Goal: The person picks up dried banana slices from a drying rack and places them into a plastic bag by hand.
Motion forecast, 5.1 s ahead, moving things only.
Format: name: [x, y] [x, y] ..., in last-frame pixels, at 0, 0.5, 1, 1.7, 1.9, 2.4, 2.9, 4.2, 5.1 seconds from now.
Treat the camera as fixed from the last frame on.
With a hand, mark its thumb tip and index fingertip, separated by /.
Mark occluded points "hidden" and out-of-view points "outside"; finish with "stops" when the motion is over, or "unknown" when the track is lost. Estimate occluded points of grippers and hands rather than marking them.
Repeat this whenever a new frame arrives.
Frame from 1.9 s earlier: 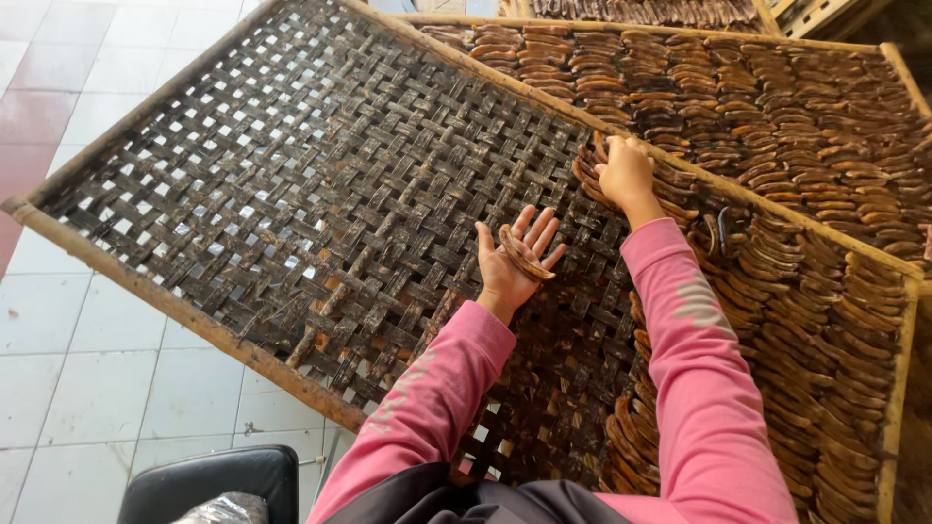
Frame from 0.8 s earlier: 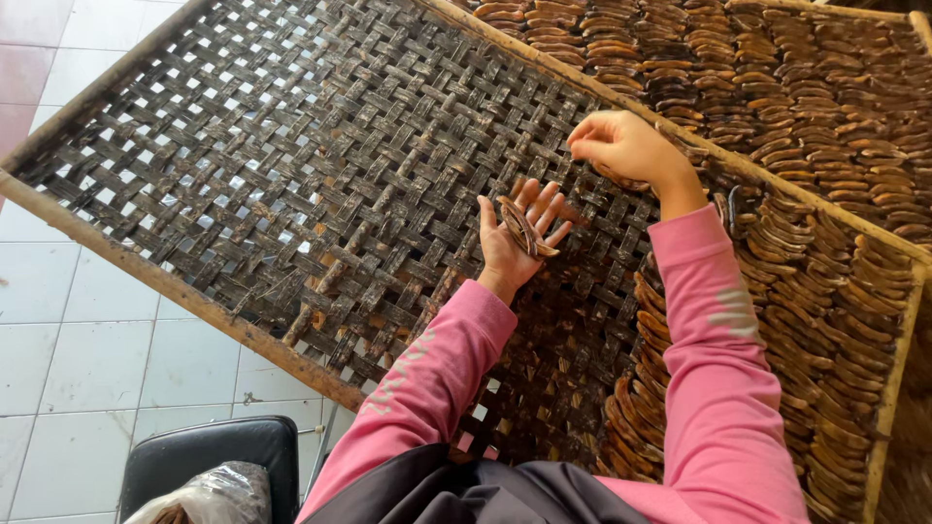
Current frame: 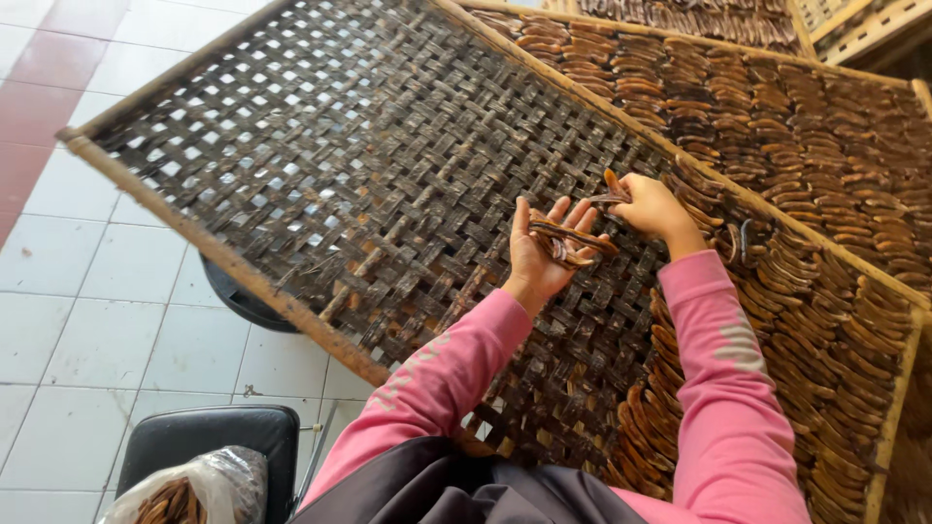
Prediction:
bunch of dried banana slices: [562, 240] [328, 323] outside outside outside outside outside outside outside
left hand: [516, 199]/[568, 198] [313, 314]/[311, 278] outside [257, 517]/outside [259, 523]/outside outside outside outside outside
right hand: [605, 211]/[613, 188] [327, 291]/[308, 271] [175, 491]/[157, 491] [295, 485]/[288, 492] [311, 481]/[308, 484] [302, 493]/[299, 495] [284, 497]/[284, 492] [296, 511]/[293, 518] [236, 483]/[227, 481]

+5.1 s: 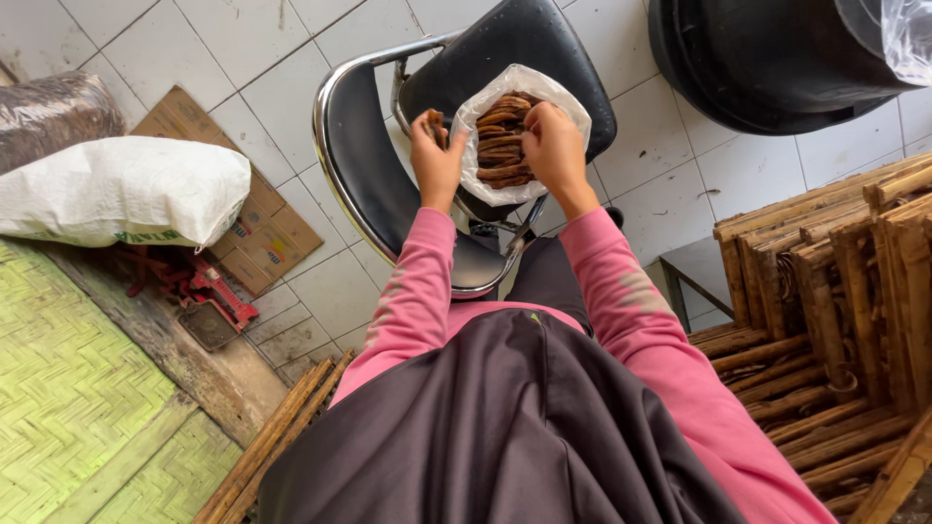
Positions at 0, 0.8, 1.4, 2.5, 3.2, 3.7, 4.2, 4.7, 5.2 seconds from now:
bunch of dried banana slices: [435, 130] [451, 141] [427, 141] [451, 139] [457, 127] [452, 123] [456, 112] [417, 103] [430, 105]
left hand: [468, 130]/[433, 111] [471, 149]/[458, 123] [454, 138]/[427, 125] [476, 152]/[449, 128] [475, 132]/[449, 93] [470, 134]/[450, 103] [466, 118]/[442, 82] [451, 106]/[413, 83] [459, 116]/[426, 85]
right hand: [530, 135]/[533, 126] [495, 150]/[493, 143] [531, 119]/[532, 120] [509, 156]/[513, 147] [508, 121]/[508, 113] [519, 142]/[506, 135] [494, 119]/[496, 100] [512, 118]/[507, 102] [488, 145]/[480, 125]

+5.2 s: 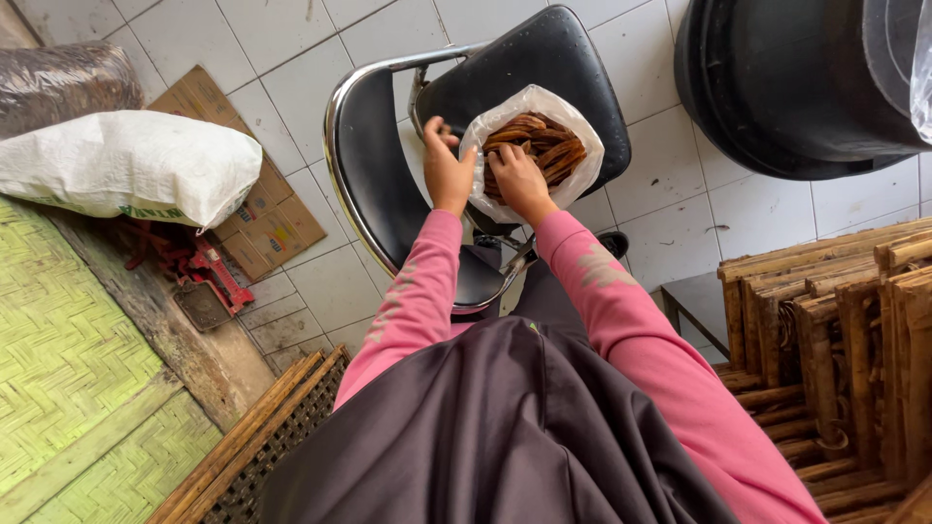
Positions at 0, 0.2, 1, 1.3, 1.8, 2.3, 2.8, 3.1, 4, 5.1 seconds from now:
left hand: [471, 143]/[438, 115] [454, 134]/[441, 109] [478, 167]/[457, 141] [481, 159]/[468, 132] [496, 183]/[486, 157] [675, 211]/[687, 177] outside outside outside outside
right hand: [500, 170]/[492, 151] [507, 151]/[507, 135] [512, 161]/[506, 156] [499, 186]/[509, 151] [497, 187]/[501, 155] [802, 274]/[816, 245] outside outside outside outside

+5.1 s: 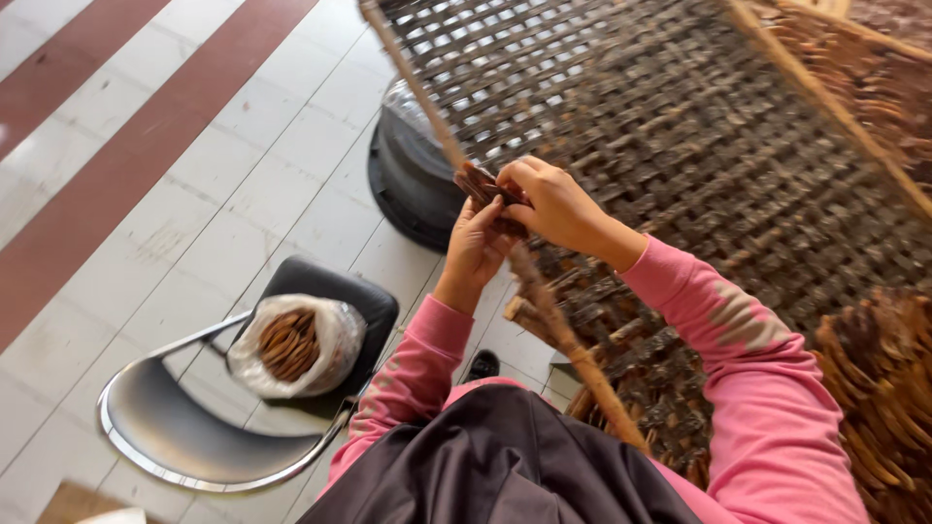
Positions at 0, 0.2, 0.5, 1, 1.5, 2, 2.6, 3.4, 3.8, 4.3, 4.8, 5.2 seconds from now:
bunch of dried banana slices: [488, 194] [397, 226] [305, 296] [256, 365] [284, 353] [276, 352] [270, 327] [286, 326] [292, 332] [259, 348] [269, 327] [324, 327]
left hand: [492, 197]/[498, 181] [407, 224]/[402, 210] [309, 290]/[297, 283] [250, 355]/[248, 355] [289, 345]/[280, 345] [290, 343]/[282, 347] [278, 330]/[262, 329] [291, 329]/[281, 326] [309, 325]/[289, 323] [273, 333]/[259, 340] [279, 325]/[258, 324] [333, 323]/[317, 326]
right hand: [508, 207]/[505, 180] [423, 229]/[414, 212] [329, 244]/[331, 234] [318, 302]/[310, 301] [312, 305]/[307, 304] [311, 302]/[306, 304] [312, 325]/[308, 322] [311, 309]/[309, 311] [292, 317]/[292, 315] [307, 320]/[303, 320] [306, 323]/[293, 323] [335, 288]/[333, 285]

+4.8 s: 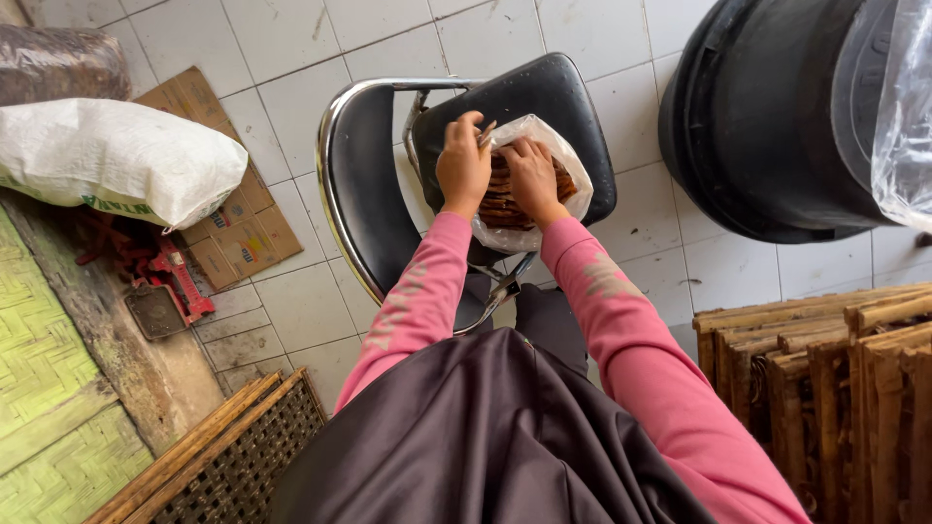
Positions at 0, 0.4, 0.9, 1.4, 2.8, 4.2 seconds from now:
bunch of dried banana slices: [482, 134] [518, 181] [483, 178] [494, 183] [488, 191] [524, 202]
left hand: [491, 142]/[478, 120] [531, 192]/[511, 168] [499, 186]/[489, 171] [508, 194]/[499, 177] [504, 191]/[498, 178] [526, 212]/[526, 196]
right hand: [512, 165]/[502, 151] [579, 177]/[580, 170] [537, 178]/[529, 171] [545, 178]/[543, 178] [540, 187]/[534, 184] [542, 189]/[546, 183]

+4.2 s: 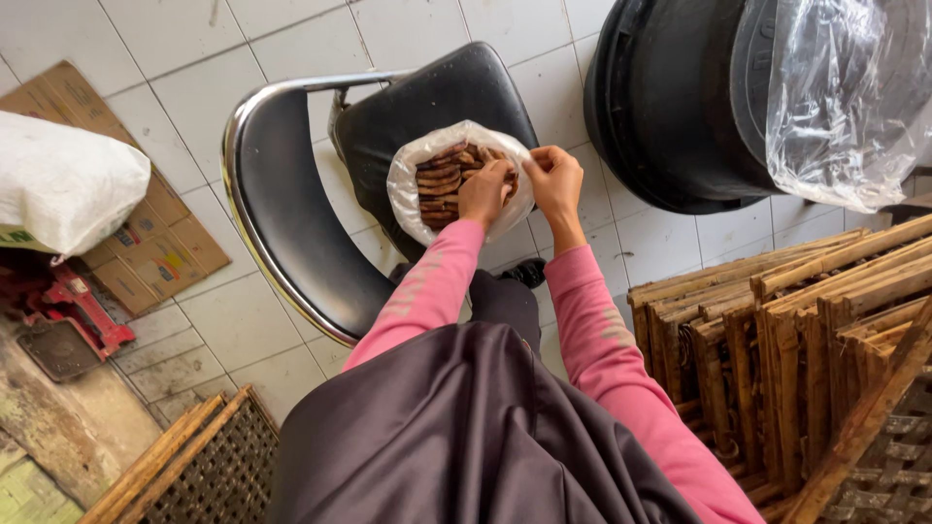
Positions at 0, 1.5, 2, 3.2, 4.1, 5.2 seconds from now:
left hand: [508, 188]/[508, 171] [483, 201]/[473, 180] [463, 183]/[448, 182] [479, 210]/[463, 177] [675, 297]/[695, 258] outside
right hand: [526, 164]/[530, 158] [514, 186]/[519, 175] [513, 179]/[515, 174] [499, 198]/[506, 178] outside outside

